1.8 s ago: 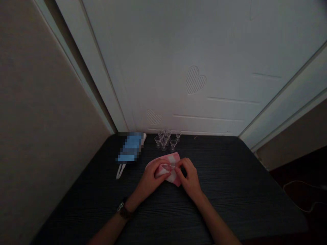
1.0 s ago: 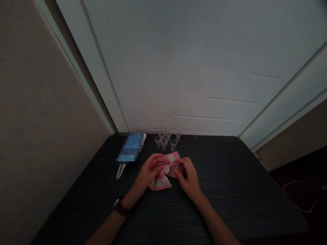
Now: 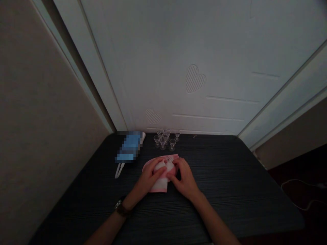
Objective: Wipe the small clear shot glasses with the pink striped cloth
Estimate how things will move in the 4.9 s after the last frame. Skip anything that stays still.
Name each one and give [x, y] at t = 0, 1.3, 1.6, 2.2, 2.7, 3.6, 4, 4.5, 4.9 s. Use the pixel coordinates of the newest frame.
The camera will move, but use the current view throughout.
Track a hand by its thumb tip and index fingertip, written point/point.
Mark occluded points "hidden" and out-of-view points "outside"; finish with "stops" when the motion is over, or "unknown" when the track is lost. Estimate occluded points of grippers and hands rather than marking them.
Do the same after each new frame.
pink and white striped cloth: [162, 172] [165, 167] [163, 164] [163, 166] [163, 165] [164, 169] stops
small clear shot glass: [170, 163] [177, 163] stops
right hand: [169, 175]/[171, 166] [181, 161]/[179, 159] [174, 168]/[175, 163] [180, 161]/[174, 164] [175, 165]/[176, 159] [179, 161]/[176, 161] [179, 161]/[177, 164] [177, 165]/[176, 159] [179, 163]/[177, 158]

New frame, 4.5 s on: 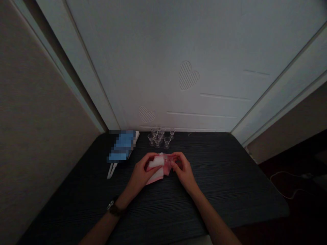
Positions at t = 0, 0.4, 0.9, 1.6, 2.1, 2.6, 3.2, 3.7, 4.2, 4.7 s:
left hand: [161, 166]/[159, 157] [161, 164]/[160, 157] [157, 162]/[155, 158] [159, 168]/[157, 166] [158, 166]/[158, 162] [159, 166]/[158, 162] [158, 164]/[158, 161] [156, 164]/[154, 165] [157, 162]/[154, 163] [160, 166]/[161, 160]

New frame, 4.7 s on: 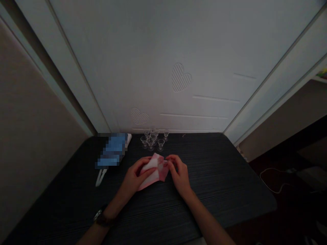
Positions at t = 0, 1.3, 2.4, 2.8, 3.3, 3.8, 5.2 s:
right hand: [169, 163]/[166, 160] [164, 171]/[165, 165] [162, 168]/[164, 158] [163, 168]/[163, 162] [165, 167]/[163, 165] [162, 170]/[164, 158] [167, 164]/[165, 170]

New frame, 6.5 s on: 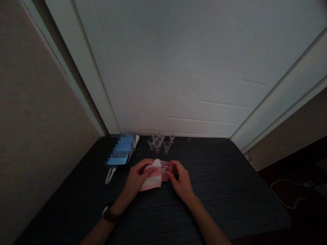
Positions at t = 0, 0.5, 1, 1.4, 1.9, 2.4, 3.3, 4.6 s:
pink and white striped cloth: [154, 174] [155, 174] [154, 173] [157, 175] [158, 175] [159, 174] [155, 182] [158, 180]
small clear shot glass: [166, 167] [167, 168] [168, 167] [168, 166] [166, 167] [165, 167] [162, 169] [170, 161]
left hand: [155, 168]/[156, 165] [155, 169]/[156, 165] [154, 165]/[156, 161] [155, 169]/[160, 162] [155, 172]/[159, 161] [158, 174]/[159, 162] [158, 174]/[158, 165] [158, 177]/[162, 168]
right hand: [169, 173]/[168, 166] [169, 170]/[168, 166] [177, 164]/[172, 163] [172, 167]/[171, 164] [170, 168]/[169, 168] [170, 170]/[170, 171] [167, 172]/[166, 175] [176, 164]/[174, 166]

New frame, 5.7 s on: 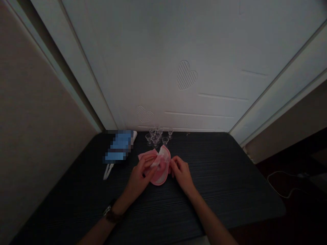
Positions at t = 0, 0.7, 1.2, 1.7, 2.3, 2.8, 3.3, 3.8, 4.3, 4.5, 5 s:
pink and white striped cloth: [158, 165] [155, 168] [154, 165] [159, 167] [160, 173] [159, 176] [159, 176] [163, 175] [165, 172] stops
small clear shot glass: [169, 161] [161, 161] [155, 165] [155, 164] [155, 165] [155, 165] [155, 166] [160, 172] stops
left hand: [157, 167]/[157, 157] [148, 162]/[151, 157] [153, 164]/[157, 160] [157, 167]/[158, 163] [159, 169]/[157, 163] [158, 171]/[158, 164] [160, 172]/[159, 164] [164, 176]/[161, 170] [166, 176]/[165, 175] [165, 180]/[165, 169] [164, 174]/[165, 172]
right hand: [172, 161]/[170, 167] [169, 163]/[166, 170] [165, 165]/[166, 161] [175, 159]/[174, 162] [172, 162]/[171, 162] [168, 164]/[166, 164] [165, 167]/[161, 166] [173, 163]/[170, 172] [174, 165]/[171, 173] [176, 163]/[173, 171] [175, 163]/[172, 171]

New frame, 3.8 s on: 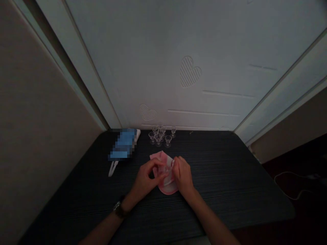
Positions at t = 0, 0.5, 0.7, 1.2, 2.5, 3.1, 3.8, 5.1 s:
small clear shot glass: [162, 170] [164, 172] [165, 171] [164, 170] [159, 161] [159, 163] [164, 170] [158, 161]
left hand: [167, 174]/[164, 168] [168, 175]/[167, 173] [167, 178]/[167, 167] [167, 173]/[168, 171] [162, 165]/[160, 160] [161, 166]/[161, 160] [167, 172]/[166, 174] [160, 165]/[160, 157]
right hand: [176, 162]/[173, 170] [176, 164]/[174, 171] [179, 162]/[175, 169] [178, 161]/[175, 169] [175, 161]/[172, 155] [173, 162]/[171, 157] [175, 162]/[173, 168] [169, 168]/[165, 163]

